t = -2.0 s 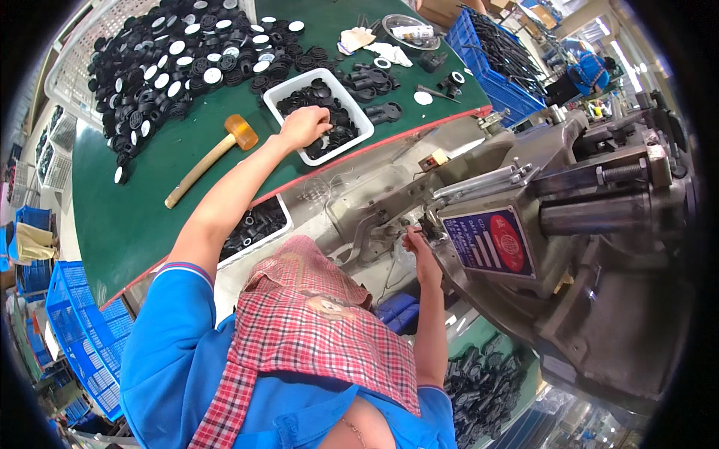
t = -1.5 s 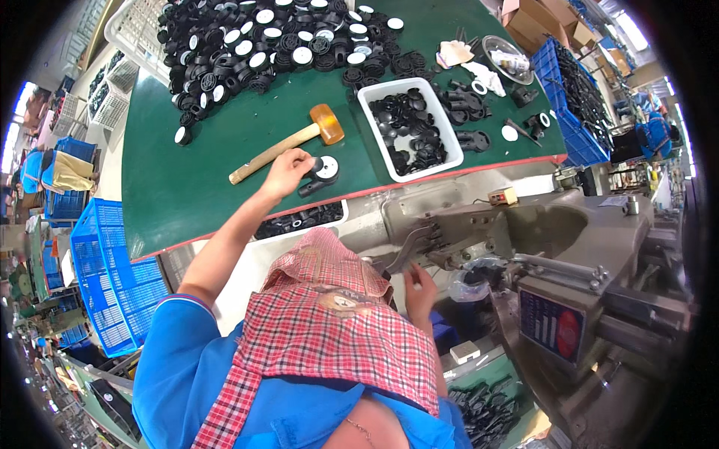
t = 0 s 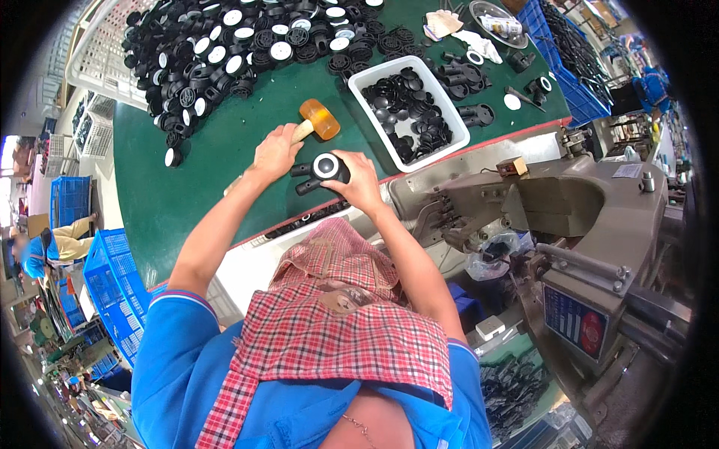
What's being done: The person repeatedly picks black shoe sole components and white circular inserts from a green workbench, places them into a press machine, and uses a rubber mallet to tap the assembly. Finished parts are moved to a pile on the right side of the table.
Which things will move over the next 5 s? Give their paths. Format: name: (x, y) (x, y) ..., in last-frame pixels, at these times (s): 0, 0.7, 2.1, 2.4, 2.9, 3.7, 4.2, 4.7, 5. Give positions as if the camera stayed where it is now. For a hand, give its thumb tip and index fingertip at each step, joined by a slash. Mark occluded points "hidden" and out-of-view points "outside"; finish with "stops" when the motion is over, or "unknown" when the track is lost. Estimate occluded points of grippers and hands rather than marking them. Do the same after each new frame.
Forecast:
wooden-handled amber mallet: (290, 140) (298, 168) (288, 141) stops
black two-pronged plastic housing: hidden hidden (447, 388) (399, 346) (348, 247) (425, 261) (463, 271) (484, 268) (479, 260)
white-faced round insert: hidden hidden hidden hidden hidden (430, 234) (465, 251) (491, 257) (488, 249)
left hand: (303, 143)/(294, 127) (307, 171)/(294, 167) (379, 258)/(390, 246) (397, 320)/(400, 307) (281, 126)/(276, 116) (413, 247)/(434, 230) (458, 241)/(459, 233) (493, 245)/(488, 237) (471, 244)/(467, 234)
right hand: (326, 184)/(335, 154) (327, 176)/(339, 147) (436, 390)/(452, 389) (401, 340)/(426, 318) (394, 243)/(379, 213) (435, 244)/(433, 216) (461, 255)/(468, 244) (491, 262)/(488, 255) (486, 256)/(482, 251)

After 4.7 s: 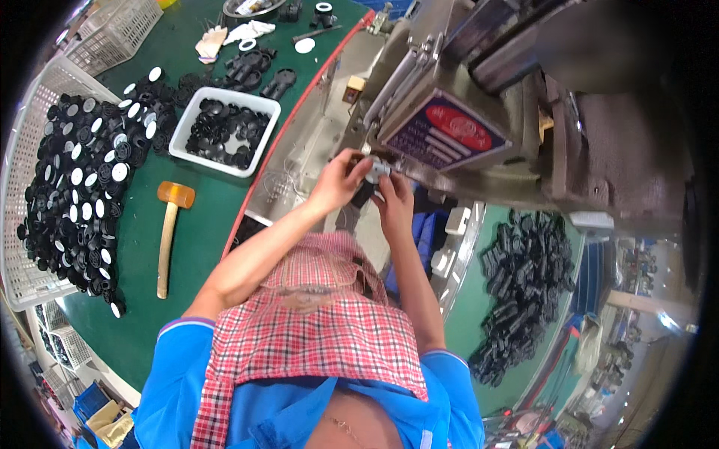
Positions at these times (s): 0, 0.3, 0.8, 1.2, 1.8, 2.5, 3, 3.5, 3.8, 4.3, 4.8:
wooden-handled amber mallet: (169, 228) (169, 228) (169, 228) (169, 228) (169, 228) (169, 228) (169, 228) (169, 228) (169, 228) (168, 224) (184, 249)
black two-pronged plastic housing: (367, 183) (364, 181) (363, 184) (220, 210) (189, 230) (189, 230) (189, 230) (190, 233) stops
white-faced round insert: (376, 169) (373, 167) (376, 172) (233, 192) (197, 222) stops
left hand: (370, 159)/(364, 158) (357, 175)/(351, 172) (355, 186)/(351, 174) (228, 215)/(229, 208) (245, 144)/(243, 142) (193, 220)/(191, 216) (202, 220)/(198, 222) (206, 218)/(200, 228) (206, 222)/(200, 232) (185, 211)/(170, 211) (189, 249)/(185, 257)
right hand: (385, 173)/(382, 170) (381, 173)/(379, 172) (396, 166)/(398, 164) (392, 168)/(395, 161) (397, 159)/(397, 152) (377, 171)/(376, 166) (307, 229)/(303, 214) (217, 236)/(202, 209) stops

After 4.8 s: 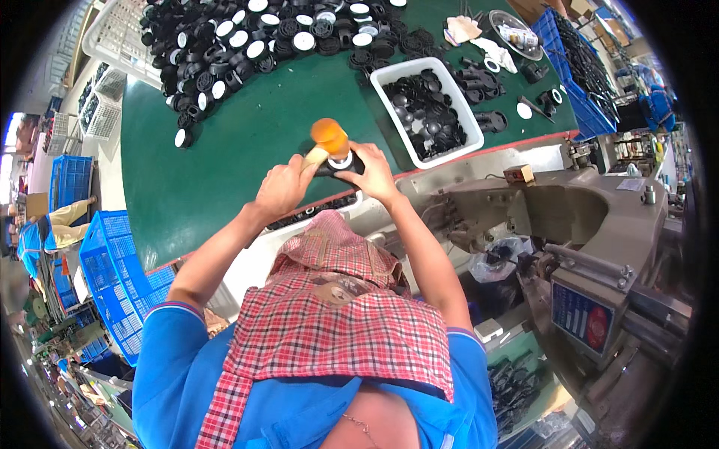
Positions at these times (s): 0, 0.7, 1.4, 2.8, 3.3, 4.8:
wooden-handled amber mallet: (309, 164) (306, 127) stops
black two-pronged plastic housing: (340, 167) (371, 205) hidden hidden hidden hidden
black two-pronged plastic housing: hidden hidden (475, 369) (391, 247) (418, 259) (470, 261)
white-faced round insert: (340, 159) (385, 207) hidden hidden hidden hidden
white-faced round insert: hidden hidden hidden (333, 81) (400, 133) (479, 251)
small black round cap: (340, 157) (385, 208) hidden hidden hidden hidden
left hand: (311, 167)/(298, 167) (314, 132)/(306, 119) (361, 187)/(364, 167) (362, 206)/(372, 189) (396, 152)/(404, 125) (460, 242)/(461, 230)
right hand: (339, 176)/(346, 145) (371, 217)/(387, 199) (467, 369)/(475, 376) (437, 214)/(408, 218) (462, 238)/(430, 238) (474, 255)/(475, 242)

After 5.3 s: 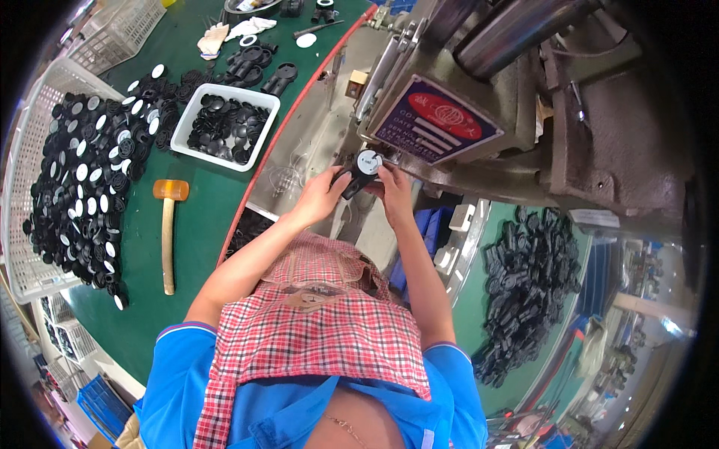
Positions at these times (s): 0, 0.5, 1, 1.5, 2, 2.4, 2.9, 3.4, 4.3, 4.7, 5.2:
black two-pronged plastic housing: (358, 175) (359, 175) (365, 173) (195, 234) (195, 234) (195, 234) (195, 234) (199, 225) stops
white-faced round insert: (368, 162) (371, 162) (380, 160) (197, 222) stops
small black round cap: hidden hidden hidden hidden hidden (198, 187) (209, 219) stops
left hand: (347, 178)/(344, 172) (346, 180)/(341, 175) (354, 179)/(352, 170) (197, 216)/(185, 212) (245, 137)/(241, 137) (193, 186)/(197, 186) (206, 218)/(206, 223) (209, 223)/(209, 230) (204, 217)/(203, 224) (204, 217)/(203, 231) (203, 213)/(200, 231)
right hand: (382, 167)/(376, 161) (396, 172)/(389, 173) (391, 161)/(394, 148) (402, 160)/(407, 150) (402, 157)/(402, 150) (373, 162)/(370, 161) (344, 215)/(342, 199) (221, 232)/(201, 208) stops

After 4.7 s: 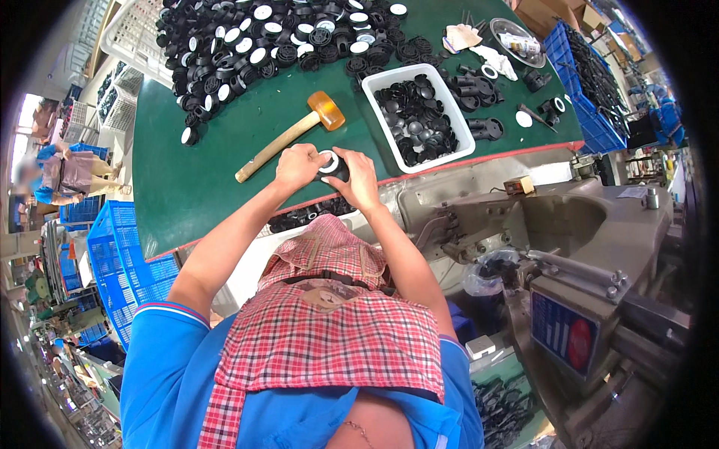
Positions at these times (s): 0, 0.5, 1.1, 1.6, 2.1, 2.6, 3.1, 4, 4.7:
wooden-handled amber mallet: (292, 134) (292, 134) (292, 134) (276, 153) (298, 150) (295, 125) (285, 133) stops
black two-pronged plastic housing: (330, 168) (330, 168) (322, 167) (316, 163) (319, 159) (346, 213) hidden hidden hidden
black two-pronged plastic housing: hidden hidden hidden hidden hidden hidden (450, 402) (348, 289) (372, 224)
white-faced round insert: (328, 162) (328, 161) (327, 159) (325, 159) (325, 154) (359, 206) hidden hidden hidden
white-faced round insert: (188, 135) (188, 135) (188, 135) (188, 135) (188, 135) (188, 135) (188, 135) (188, 135) (359, 207)
left hand: (328, 158)/(314, 164) (332, 154)/(313, 162) (334, 148)/(313, 153) (292, 147)/(284, 144) (304, 154)/(291, 151) (298, 136)/(292, 128) (344, 205)/(345, 184) (332, 285)/(339, 276) (364, 202)/(368, 189)
right hand: (328, 180)/(337, 151) (328, 180)/(337, 151) (328, 177)/(338, 149) (329, 179)/(341, 150) (332, 175)/(344, 148) (341, 233)/(354, 226) (441, 398)/(455, 407) (390, 256)/(359, 257) (416, 213)/(390, 202)

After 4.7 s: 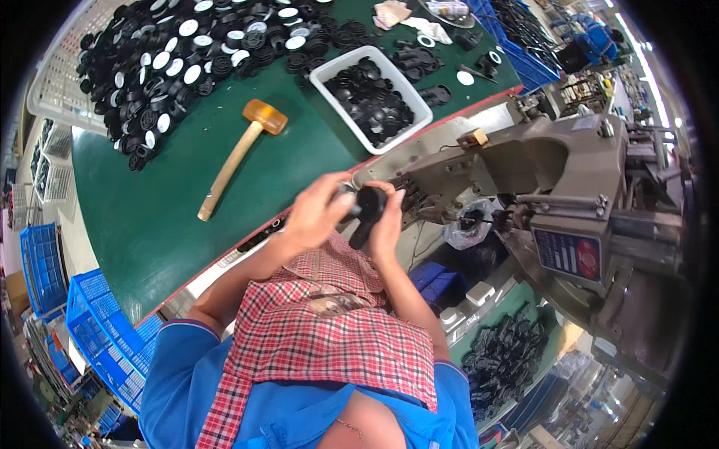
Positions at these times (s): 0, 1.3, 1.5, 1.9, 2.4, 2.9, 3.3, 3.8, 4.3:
black two-pronged plastic housing: (365, 213) (457, 223) (454, 224) (455, 226) (317, 169) (288, 168) stops
white-faced round insert: (346, 201) (462, 213) (460, 214) (461, 217) (324, 157) (289, 160) stops
small black round cap: hidden hidden hidden hidden hidden hidden hidden (278, 146) (282, 163)
left hand: (348, 195)/(346, 181) (450, 208)/(448, 205) (435, 221)/(435, 208) (436, 220)/(434, 208) (296, 171)/(300, 163) (368, 112)/(366, 113) (357, 110)/(354, 105) (279, 141)/(278, 146) (284, 159)/(275, 165)
right hand: (399, 191)/(368, 187) (463, 222)/(456, 219) (464, 226)/(458, 217) (458, 218)/(458, 218) (460, 219)/(470, 212) (464, 224)/(464, 220) (464, 216)/(464, 208) (430, 240)/(437, 228) (285, 184)/(286, 148)

